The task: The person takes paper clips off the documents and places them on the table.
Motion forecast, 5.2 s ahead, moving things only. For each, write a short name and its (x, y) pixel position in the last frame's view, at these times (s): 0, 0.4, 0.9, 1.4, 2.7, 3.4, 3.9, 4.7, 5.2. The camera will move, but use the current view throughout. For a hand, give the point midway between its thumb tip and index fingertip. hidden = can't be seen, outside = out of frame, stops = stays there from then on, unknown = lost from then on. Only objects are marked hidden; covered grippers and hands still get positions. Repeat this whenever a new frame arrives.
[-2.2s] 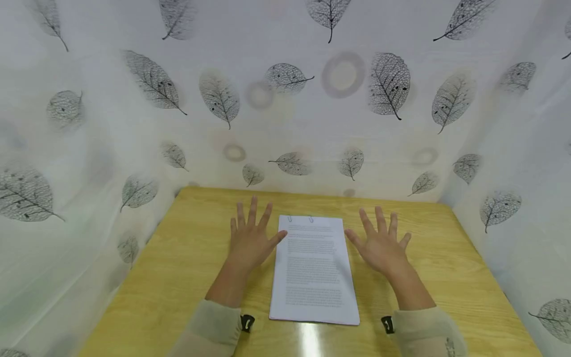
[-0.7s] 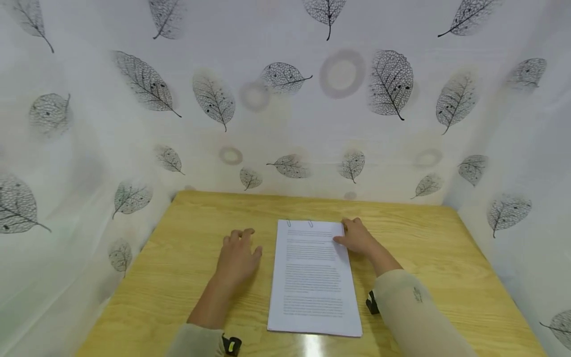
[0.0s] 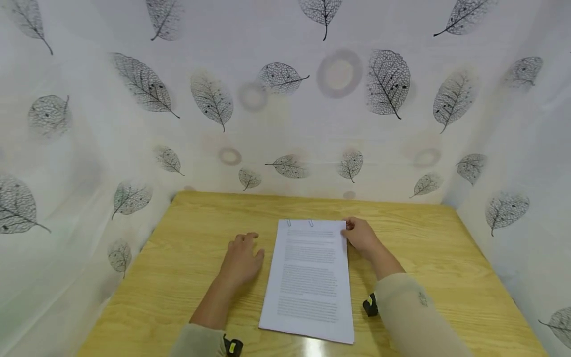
stack of white printed documents: (310, 277) (311, 273) (311, 281) (307, 290) (309, 295) stops
green paper clip: (289, 224) (291, 215) (282, 224) (278, 230) (275, 233) (261, 226) (254, 229) (255, 233) (255, 236)
blue paper clip: (311, 224) (315, 218) (308, 224) (305, 230) (305, 235) stops
left hand: (260, 243) (264, 239) (268, 226) (276, 228) (275, 233) (262, 225) (254, 228) (255, 237) (254, 237)
right hand: (341, 228) (344, 225) (338, 230) (334, 236) (333, 247) stops

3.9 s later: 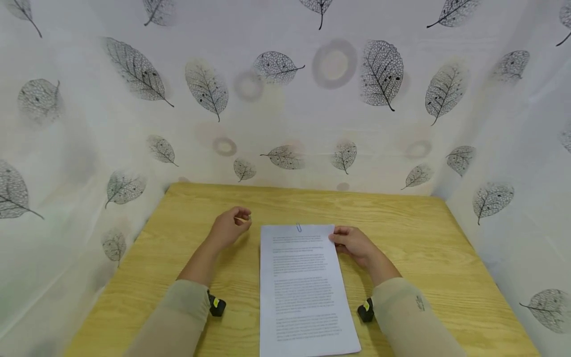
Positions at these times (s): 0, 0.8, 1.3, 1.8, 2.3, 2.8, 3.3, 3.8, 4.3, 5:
left hand: (250, 219) (250, 228) (249, 228) (246, 224) (259, 211) (286, 216) (295, 223) (296, 227) stops

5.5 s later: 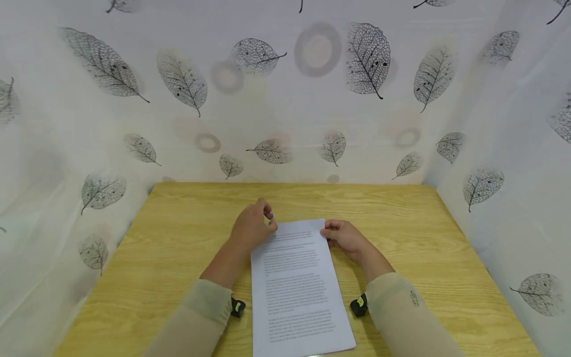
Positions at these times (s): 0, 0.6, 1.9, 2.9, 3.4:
stack of white printed documents: (295, 283) (296, 283) (296, 283) (302, 264) (302, 265)
blue paper clip: (271, 218) (249, 212) hidden (247, 228) (247, 228)
left hand: (270, 218) (249, 213) (245, 225) (237, 234) (237, 238)
right hand: (320, 233) (320, 233) (319, 233) (329, 218) (332, 223)

